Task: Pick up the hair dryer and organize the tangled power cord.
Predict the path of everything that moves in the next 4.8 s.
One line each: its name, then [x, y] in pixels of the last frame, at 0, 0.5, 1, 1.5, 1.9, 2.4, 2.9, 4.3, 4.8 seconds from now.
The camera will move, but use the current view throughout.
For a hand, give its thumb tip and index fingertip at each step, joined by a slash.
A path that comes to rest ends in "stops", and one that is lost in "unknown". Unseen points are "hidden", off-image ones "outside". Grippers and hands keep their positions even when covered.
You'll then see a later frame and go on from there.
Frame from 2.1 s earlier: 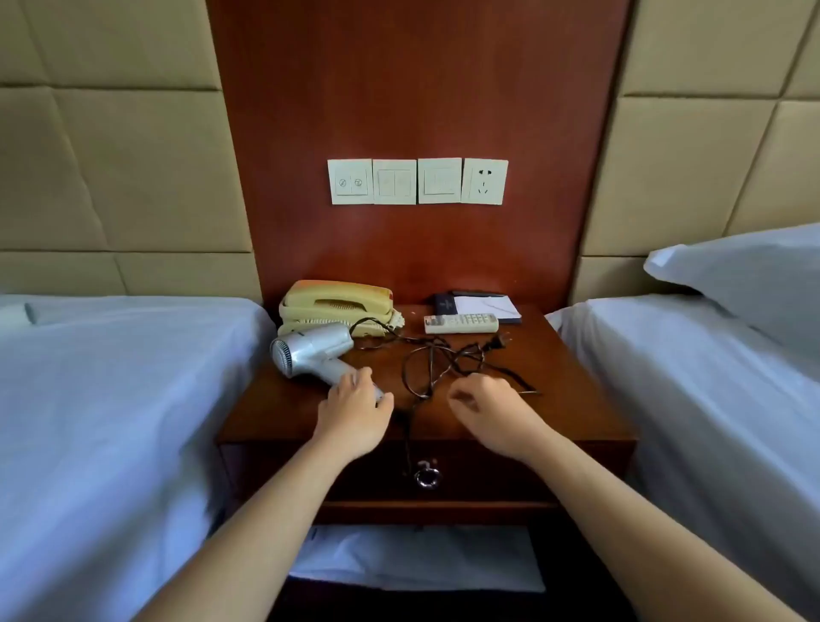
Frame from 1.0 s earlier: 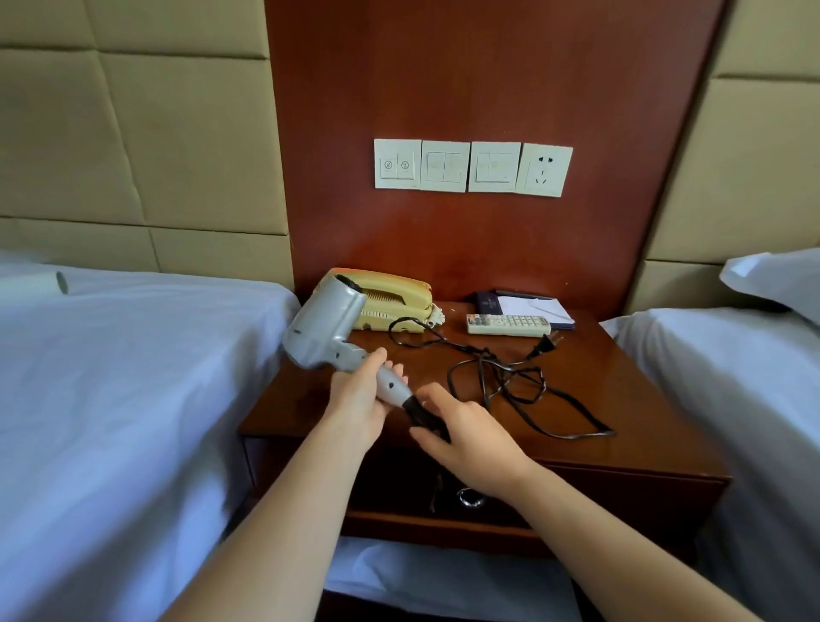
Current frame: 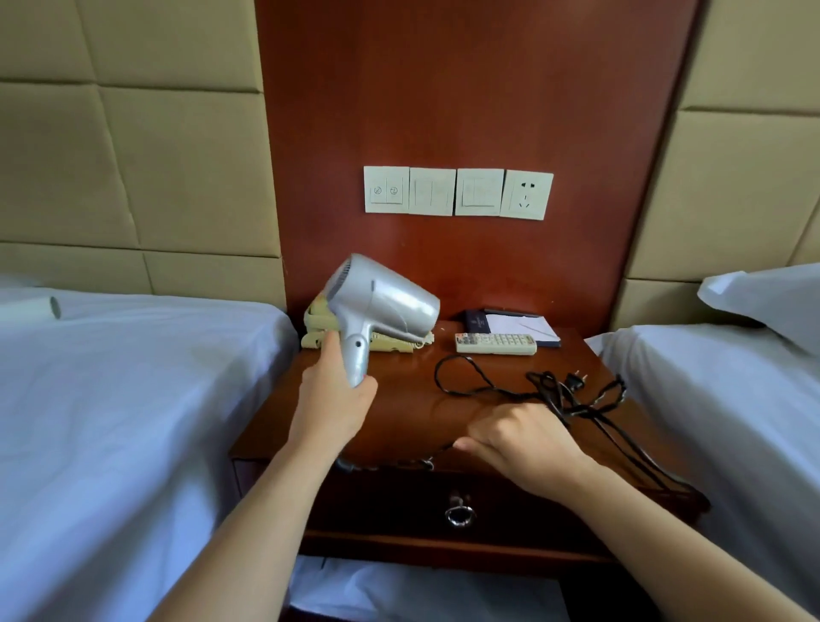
silver hair dryer: [365, 318] [371, 301] [415, 334] [467, 377] [510, 417] [514, 401] [439, 326] [459, 338] [435, 345]
black power cord: [551, 400] [555, 420] [574, 405] [589, 423] [608, 387] [591, 466] [535, 415] [540, 419] [597, 394]
left hand: [360, 376]/[349, 348] [361, 357]/[343, 325] [388, 380]/[382, 352] [447, 405]/[432, 408] [481, 419]/[464, 444] [463, 399]/[472, 435] [419, 365]/[424, 374] [431, 348]/[440, 376] [405, 355]/[401, 385]
right hand: [454, 434]/[489, 450] [450, 437]/[464, 448] [471, 402]/[502, 422] [499, 371]/[531, 382] [510, 362]/[545, 365] [550, 394]/[547, 395] [507, 399]/[488, 392] [510, 390]/[522, 407] [559, 346]/[594, 366]

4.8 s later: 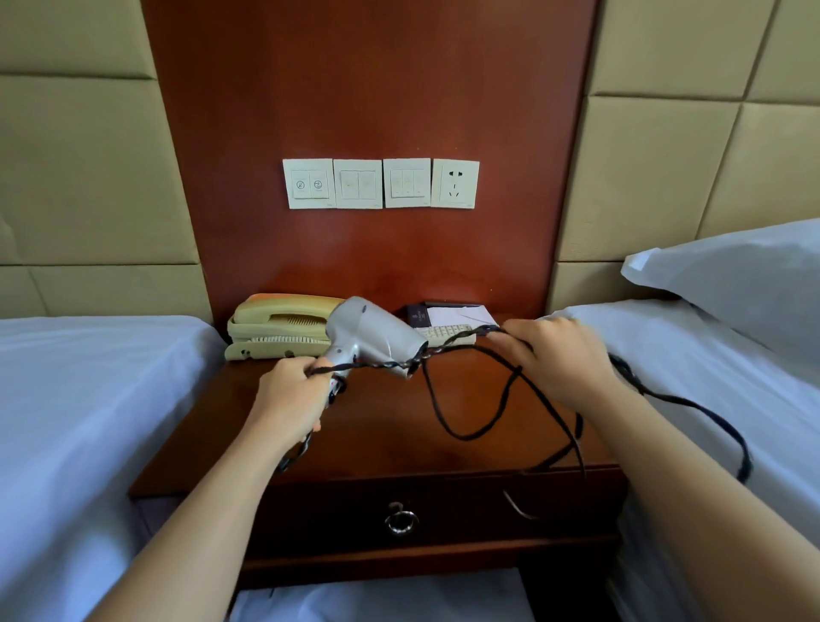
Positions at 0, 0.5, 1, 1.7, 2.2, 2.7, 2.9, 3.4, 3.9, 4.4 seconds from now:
silver hair dryer: [361, 342] [439, 406] [450, 377] [326, 301] [359, 312] [411, 333] [409, 333] [399, 336] [399, 397] [450, 425]
black power cord: [525, 377] [544, 388] [542, 427] [516, 427] [516, 414] [503, 407] [534, 395] [509, 394] [515, 401] [528, 392]
left hand: [328, 356]/[327, 390] [368, 401]/[350, 426] [378, 393]/[365, 415] [293, 344]/[326, 364] [345, 342]/[343, 366] [430, 369]/[381, 372] [399, 353]/[376, 384] [366, 335]/[357, 357] [340, 377]/[344, 396] [372, 408]/[361, 443]
right hand: [484, 332]/[521, 349] [505, 325]/[538, 336] [508, 334]/[520, 352] [463, 398]/[490, 395] [441, 351]/[469, 360] [439, 321]/[472, 344] [412, 360]/[435, 371] [498, 358]/[497, 357] [475, 352]/[499, 358] [495, 331]/[519, 343]

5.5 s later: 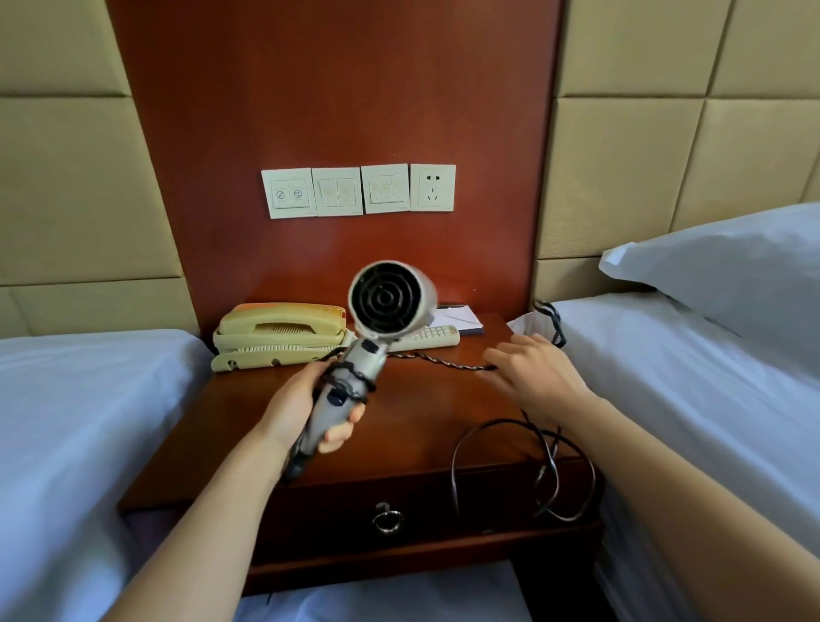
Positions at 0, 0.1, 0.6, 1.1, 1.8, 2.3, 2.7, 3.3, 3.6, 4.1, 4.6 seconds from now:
silver hair dryer: [378, 327] [363, 318] [311, 305] [359, 332] [384, 343] [389, 374] [426, 413] [435, 400] [387, 350] [359, 325] [338, 316]
black power cord: [523, 421] [517, 419] [498, 424] [468, 408] [441, 419] [488, 411] [519, 410] [533, 461] [443, 404] [422, 416] [405, 428]
left hand: [338, 357]/[372, 394] [327, 354]/[361, 391] [286, 332]/[322, 368] [343, 347]/[335, 375] [380, 358]/[357, 373] [340, 362]/[334, 359] [361, 370]/[336, 409] [380, 381]/[382, 411] [351, 359]/[373, 387] [334, 348]/[360, 387] [316, 347]/[352, 380]
right hand: [479, 372]/[499, 378] [470, 374]/[486, 381] [451, 385]/[472, 391] [406, 343]/[429, 349] [368, 346]/[395, 355] [453, 347]/[467, 357] [488, 337]/[494, 343] [485, 393]/[486, 391] [465, 444]/[473, 436] [473, 475]/[453, 457] [424, 431]/[417, 435]

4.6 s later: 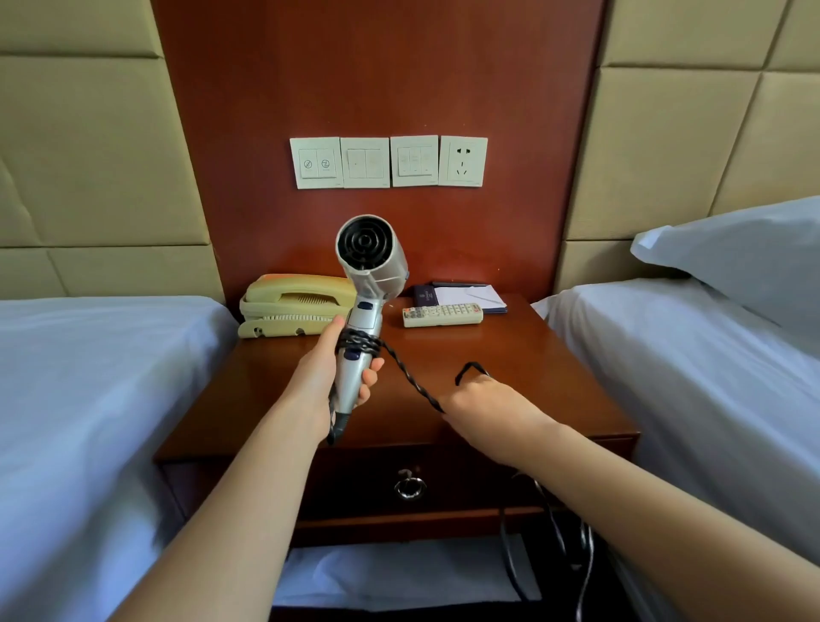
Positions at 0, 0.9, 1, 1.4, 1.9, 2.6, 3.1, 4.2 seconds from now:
silver hair dryer: [368, 285] [375, 295] [397, 300] [434, 329] [439, 343] [435, 353] [433, 347] [432, 367]
black power cord: [430, 399] [438, 378] [432, 377] [525, 442] [531, 444] [523, 424] [517, 395] [499, 377]
left hand: [346, 315]/[380, 349] [364, 318]/[386, 358] [376, 324]/[386, 354] [386, 334]/[402, 362] [456, 366]/[408, 358] [427, 354]/[387, 350] [414, 339]/[376, 350] [411, 352]/[373, 346]
right hand: [449, 403]/[442, 406] [471, 400]/[466, 398] [465, 397]/[460, 397] [468, 369]/[469, 373] [442, 355]/[449, 367] [458, 353]/[458, 350] [469, 341]/[449, 304] [467, 323]/[470, 335]

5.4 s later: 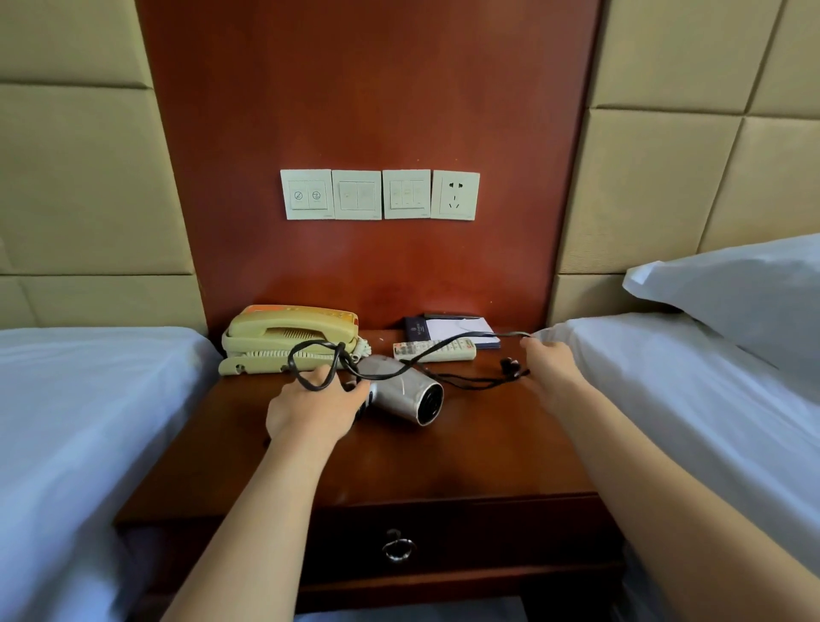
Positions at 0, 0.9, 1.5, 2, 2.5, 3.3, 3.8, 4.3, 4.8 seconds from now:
silver hair dryer: [388, 389] [391, 416] [378, 415] [397, 422] [404, 422] [412, 423] [438, 420] [376, 325] [358, 336]
black power cord: [423, 359] [406, 371] [456, 390] [455, 391] [443, 374] [482, 388] [515, 420] [449, 401] [429, 414]
left hand: [366, 370]/[331, 388] [370, 399]/[324, 409] [348, 413]/[325, 426] [370, 407]/[334, 431] [389, 410]/[344, 413] [360, 413]/[329, 449] [395, 425]/[391, 470] [358, 351]/[395, 395] [355, 362]/[350, 384]
right hand: [524, 347]/[527, 351] [436, 364]/[459, 388] [537, 365]/[549, 392] [490, 408]/[456, 399] [451, 348]/[422, 391] [512, 335]/[549, 370] [525, 354]/[551, 394] [488, 391]/[516, 408] [440, 392]/[469, 404]

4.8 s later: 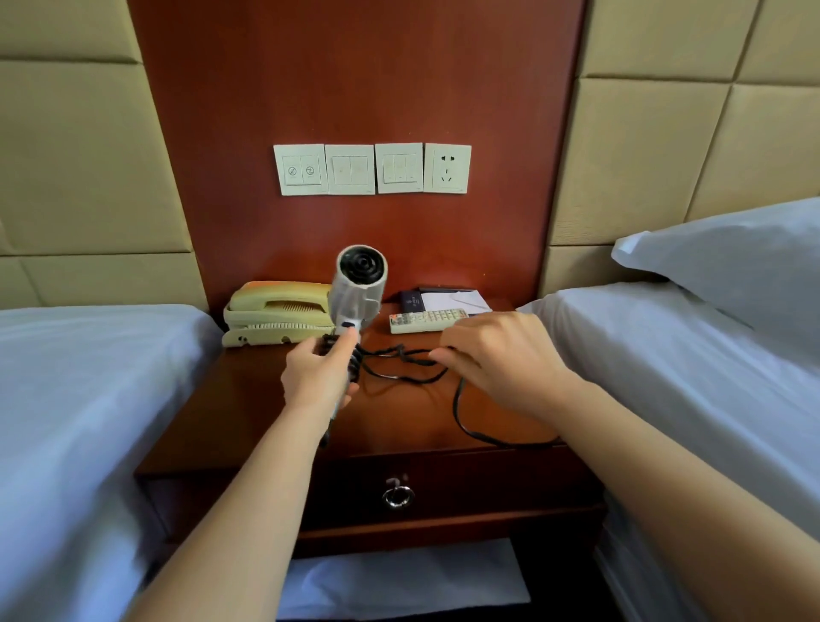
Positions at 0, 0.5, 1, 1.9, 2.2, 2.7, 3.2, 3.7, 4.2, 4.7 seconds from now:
silver hair dryer: [355, 301] [410, 336] [418, 343] [467, 382] [423, 325] [362, 297] [407, 342] [463, 387] [456, 375] [468, 349]
black power cord: [423, 368] [438, 378] [444, 378] [421, 395] [397, 372] [367, 356] [396, 374] [426, 384] [406, 388] [417, 384]
left hand: [353, 326]/[348, 347] [416, 358]/[387, 355] [412, 335]/[384, 347] [425, 362]/[407, 395] [390, 335]/[403, 370] [341, 332]/[362, 357] [388, 331]/[389, 373] [465, 371]/[419, 384] [407, 347]/[392, 389] [407, 342]/[412, 393]
right hand: [433, 347]/[459, 360] [411, 303]/[421, 318] [393, 310]/[428, 323] [489, 307]/[532, 331] [475, 348]/[517, 368] [420, 401]/[459, 425] [397, 338]/[405, 352] [418, 329]/[434, 343] [489, 323]/[524, 341] [521, 335]/[538, 359]

